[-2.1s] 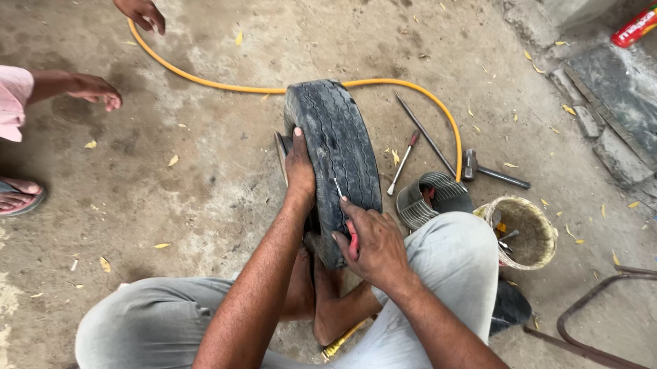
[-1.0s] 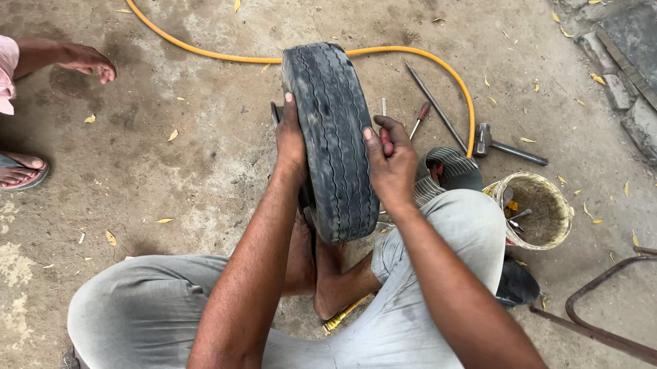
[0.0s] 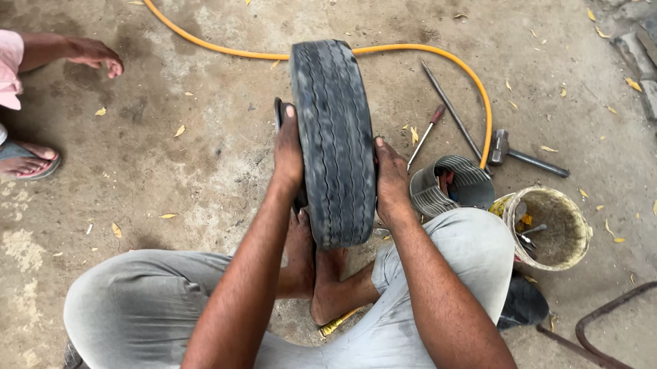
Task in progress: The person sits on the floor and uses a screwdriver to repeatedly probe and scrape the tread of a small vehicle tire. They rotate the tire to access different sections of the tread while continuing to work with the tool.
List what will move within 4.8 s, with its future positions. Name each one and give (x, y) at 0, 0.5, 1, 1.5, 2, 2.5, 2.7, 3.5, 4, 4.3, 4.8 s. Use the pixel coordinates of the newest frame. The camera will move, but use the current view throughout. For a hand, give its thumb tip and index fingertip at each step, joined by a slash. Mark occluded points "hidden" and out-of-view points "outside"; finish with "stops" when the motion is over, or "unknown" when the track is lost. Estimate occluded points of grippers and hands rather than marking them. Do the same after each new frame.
small black tire with metal rim: (333, 144) (328, 144) (318, 144) (319, 146) (337, 186) (336, 180) (332, 177) (330, 168) (335, 161) (339, 155) (329, 158)
red-handled screwdriver with twisted shaft: hidden hidden hidden hidden hidden (372, 180) (348, 209) (331, 189) (338, 179) (349, 179) (338, 191)
left hand: (287, 107)/(301, 111) (279, 110)/(295, 114) (278, 156)/(300, 180) (271, 162)/(281, 163) (290, 154)/(310, 168) (295, 127)/(314, 138) (291, 129)/(310, 137) (298, 127)/(309, 146) (304, 130)/(316, 137) (314, 124)/(302, 104) (324, 147)/(310, 109)
right hand: (381, 141)/(365, 143) (376, 141)/(359, 142) (368, 144)/(345, 157) (359, 155)/(339, 168) (378, 136)/(365, 152) (363, 190)/(368, 162) (345, 221)/(346, 195) (334, 206)/(337, 195) (319, 190)/(338, 161) (332, 192)/(348, 163) (322, 206)/(336, 170)

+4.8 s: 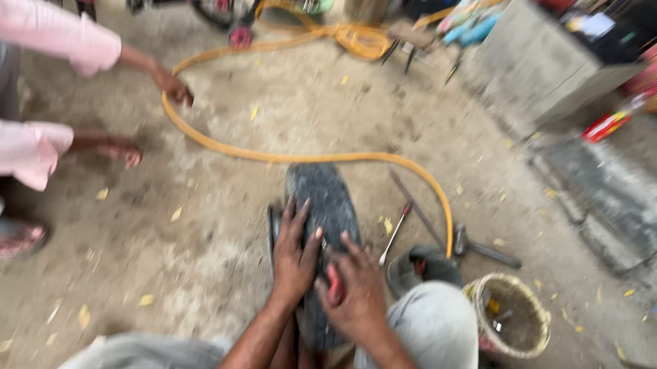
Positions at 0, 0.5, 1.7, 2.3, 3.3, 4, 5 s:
small black tire with metal rim: (321, 244) (315, 247) (319, 239) (315, 253) (322, 263) (328, 268) (325, 257)
red-handled screwdriver with twisted shaft: (332, 271) (329, 257) hidden hidden (371, 236) (353, 265) (320, 270)
left hand: (318, 235)/(306, 205) (312, 236)/(308, 214) (303, 248)/(298, 243) (282, 245)/(294, 266) (289, 241)/(312, 262) (296, 250)/(317, 268) (301, 250)/(324, 266)
right hand: (318, 286)/(330, 252) (316, 271)/(321, 244) (369, 230)/(365, 232) (352, 235)/(333, 241) (350, 252)/(371, 228) (352, 277)/(350, 254) (301, 291)/(325, 263)

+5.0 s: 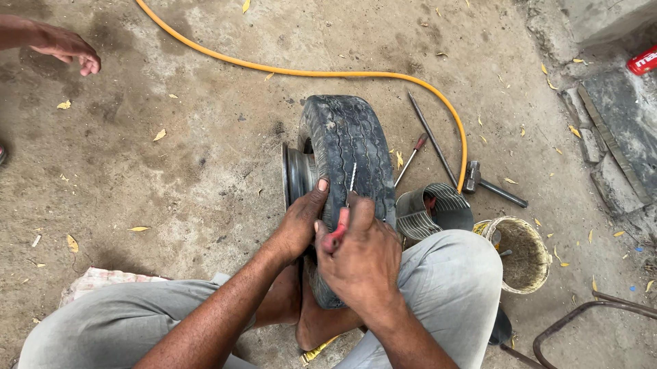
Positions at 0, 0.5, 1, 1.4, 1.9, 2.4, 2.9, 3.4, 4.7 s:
red-handled screwdriver with twisted shaft: (346, 208) (334, 221) (376, 254) (354, 246) (351, 244) (352, 235) (382, 252) (363, 230) (365, 231)
left hand: (322, 181)/(341, 197) (325, 181)/(339, 200) (325, 176)/(341, 196) (325, 173)/(339, 192) (324, 170)/(342, 190) (327, 170)/(342, 192) (326, 172)/(343, 199) (338, 182)/(337, 190) (338, 192)/(334, 197)
right hand: (322, 229)/(353, 202) (333, 227)/(337, 199) (370, 267)/(374, 240) (344, 251)/(357, 231) (326, 263)/(358, 220) (332, 248)/(360, 207) (369, 266)/(378, 232) (341, 227)/(365, 195) (339, 251)/(370, 214)

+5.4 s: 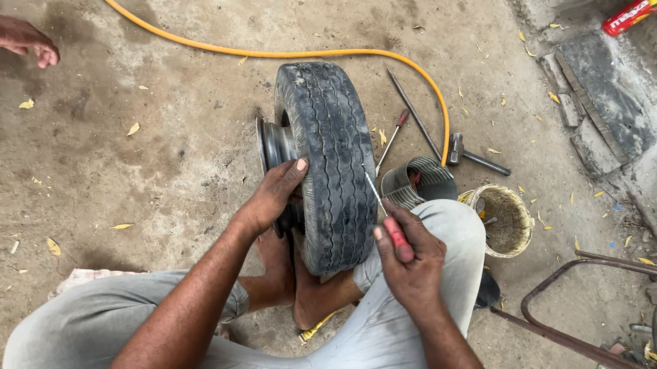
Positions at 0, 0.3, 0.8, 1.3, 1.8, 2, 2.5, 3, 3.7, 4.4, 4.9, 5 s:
small black tire with metal rim: (326, 167) (326, 169) (325, 168) (327, 171) (321, 156) (316, 142) (307, 132) (318, 160) (318, 159) (313, 162) (313, 142) (311, 143)
red-handled screwdriver with twisted shaft: (388, 216) (388, 198) (386, 198) (394, 196) (374, 175) (363, 145) hidden hidden hidden hidden hidden hidden
left hand: (302, 162)/(311, 169) (303, 164)/(312, 170) (296, 157)/(310, 173) (301, 161)/(309, 170) (289, 140)/(296, 161) (281, 134)/(284, 152) (279, 138)/(287, 160) (278, 136)/(292, 150) (283, 138)/(289, 153) (271, 134)/(289, 145) (286, 150)/(291, 154) (286, 150)/(293, 156)
right hand: (373, 230)/(384, 202) (380, 209)/(382, 186) (373, 211)/(379, 184) (382, 201)/(394, 178) (359, 182)/(372, 156) (353, 151)/(360, 131) (356, 136)/(336, 145) (358, 127)/(337, 136) (358, 129)/(344, 139) (355, 134)/(329, 140) (363, 129)/(337, 137) (361, 128)/(337, 137)

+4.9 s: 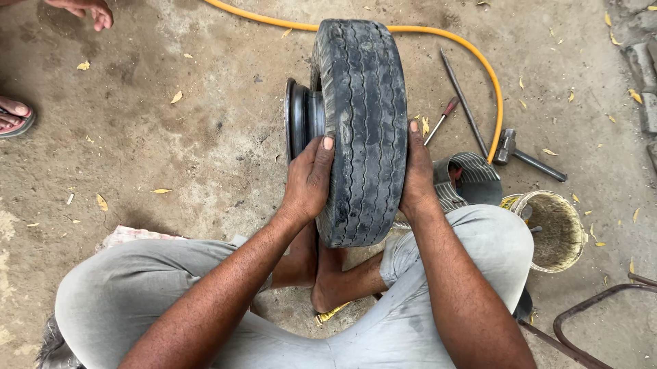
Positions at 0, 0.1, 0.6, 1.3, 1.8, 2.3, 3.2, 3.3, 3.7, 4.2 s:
small black tire with metal rim: (358, 132) (356, 133) (359, 131) (358, 139) (354, 151) (347, 153) (350, 149) (352, 149) (356, 147) (361, 128)
left hand: (327, 140)/(333, 141) (327, 140)/(335, 144) (322, 127)/(324, 143) (323, 130)/(324, 158) (308, 128)/(328, 143) (301, 131)/(324, 144) (309, 129)/(325, 146) (310, 130)/(326, 146) (318, 132)/(322, 153) (325, 136)/(330, 145)
right hand: (417, 125)/(387, 127) (416, 124)/(387, 128) (416, 124)/(383, 123) (414, 135)/(376, 130) (407, 133)/(372, 132) (398, 133)/(370, 138) (402, 131)/(378, 132) (404, 130)/(377, 131) (409, 127)/(376, 126) (415, 128)/(383, 126)

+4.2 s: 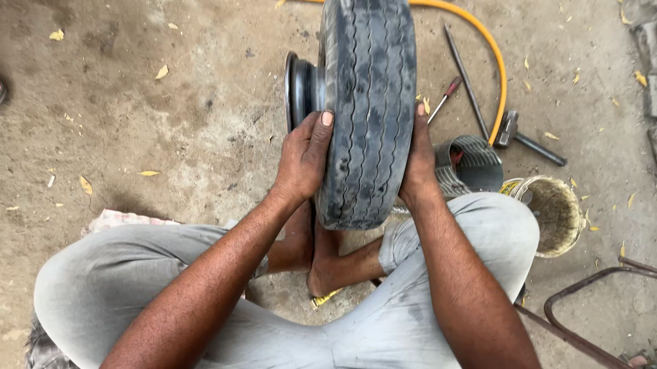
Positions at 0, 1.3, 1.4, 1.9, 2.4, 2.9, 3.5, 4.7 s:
small black tire with metal rim: (365, 108) (355, 126) (357, 126) (367, 118) (355, 146) (350, 125) (352, 124) (368, 138)
left hand: (326, 116)/(331, 126) (319, 115)/(322, 105) (319, 117)/(320, 105) (311, 87)/(320, 106) (309, 98)/(325, 146) (300, 92)/(320, 100) (298, 99)/(320, 109) (320, 84)/(319, 132)
right hand: (424, 109)/(388, 106) (418, 101)/(386, 97) (418, 101)/(386, 98) (430, 93)/(404, 93) (414, 103)/(381, 102) (408, 104)/(378, 105) (411, 102)/(376, 105) (434, 87)/(408, 94)

